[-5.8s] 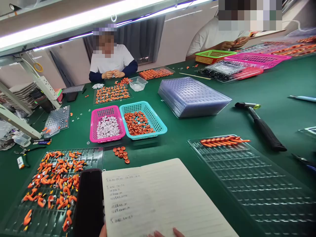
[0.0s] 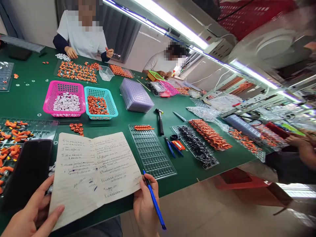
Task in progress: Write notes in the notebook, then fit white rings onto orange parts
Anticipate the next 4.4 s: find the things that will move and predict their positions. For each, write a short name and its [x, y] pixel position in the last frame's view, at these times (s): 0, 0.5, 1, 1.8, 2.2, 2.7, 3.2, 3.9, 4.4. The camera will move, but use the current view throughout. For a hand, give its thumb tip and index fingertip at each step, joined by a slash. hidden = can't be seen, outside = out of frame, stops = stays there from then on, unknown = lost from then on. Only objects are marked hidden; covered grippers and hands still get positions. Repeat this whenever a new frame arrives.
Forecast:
blue pen: [155, 201] [155, 201] [155, 200] [152, 179] [150, 185] [157, 184] [152, 184] [153, 183] [160, 183]
right hand: [144, 178]/[144, 176] [146, 179]/[145, 176] [142, 179]/[145, 176] [134, 170]/[137, 178] [134, 173]/[139, 185] [140, 172]/[145, 184] [136, 172]/[140, 185] [136, 172]/[141, 184] [146, 170]/[146, 182]

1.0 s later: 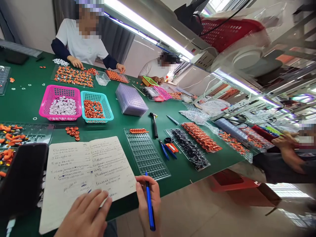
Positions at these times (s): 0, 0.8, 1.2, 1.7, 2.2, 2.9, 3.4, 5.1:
blue pen: [150, 203] [146, 182] [145, 188] [151, 186] [147, 187] [147, 186] [154, 186] hidden
left hand: [93, 215]/[112, 200] [125, 216]/[124, 198] [125, 214]/[123, 200] [123, 215]/[124, 200] [122, 215]/[124, 200] [123, 215]/[124, 201] [113, 214]/[124, 201] [121, 218]/[123, 202]
right hand: [136, 182]/[139, 179] [129, 174]/[132, 182] [129, 177]/[134, 189] [135, 175]/[140, 188] [131, 175]/[135, 188] [132, 175]/[136, 188] [140, 173]/[141, 185] unknown

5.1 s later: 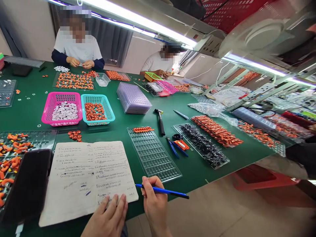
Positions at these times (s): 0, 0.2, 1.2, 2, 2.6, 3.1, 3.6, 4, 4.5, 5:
blue pen: hidden [162, 191] [162, 191] [150, 196] [147, 193] [149, 194] [150, 195] [150, 195] [152, 198] [155, 199]
left hand: [127, 224]/[130, 206] [127, 223]/[130, 206] [122, 220]/[129, 205] [58, 150]/[59, 142] [63, 150]/[63, 145] [65, 146]/[66, 142] [66, 144]/[66, 143] [65, 145]/[65, 144] [64, 150]/[65, 146] [63, 149]/[63, 147]

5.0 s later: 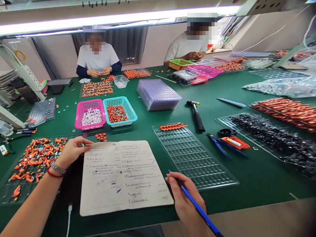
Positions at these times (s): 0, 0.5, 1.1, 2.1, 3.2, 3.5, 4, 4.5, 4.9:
blue pen: [195, 203] [175, 195] [176, 197] [181, 199] [184, 202] stops
left hand: [93, 148]/[93, 146] [87, 147]/[89, 145] stops
right hand: [168, 178]/[167, 175] [159, 176]/[160, 169] [159, 176]/[160, 169] [159, 179]/[163, 173] [161, 181]/[165, 174] stops

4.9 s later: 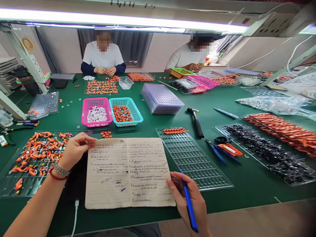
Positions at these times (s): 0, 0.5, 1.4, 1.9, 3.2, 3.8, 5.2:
blue pen: [190, 201] [189, 201] [189, 201] [190, 203] [199, 210] stops
left hand: [95, 143]/[97, 141] [95, 143]/[97, 142] [95, 144]/[97, 142] [95, 143]/[97, 141] [100, 144]/[98, 142] [96, 141]/[100, 142] [101, 139]/[106, 141]
right hand: [167, 180]/[170, 175] [167, 180]/[170, 175] [168, 181]/[170, 174] [168, 181]/[172, 175] [177, 184]/[182, 180] stops

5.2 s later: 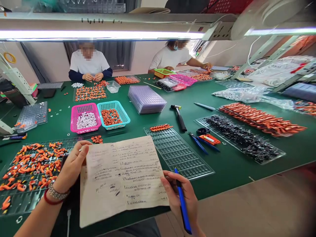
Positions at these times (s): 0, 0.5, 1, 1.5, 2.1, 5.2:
blue pen: [183, 201] [180, 196] [175, 196] [175, 198] [176, 197] [179, 201]
left hand: [87, 146]/[94, 148] [137, 234]/[142, 201] [127, 223]/[145, 206] [126, 226]/[140, 197] [90, 160]/[88, 143] unknown
right hand: [163, 180]/[166, 176] [163, 180]/[165, 175] [162, 183]/[162, 175] [160, 181]/[162, 182] [158, 183]/[162, 182] [161, 181]/[165, 179]

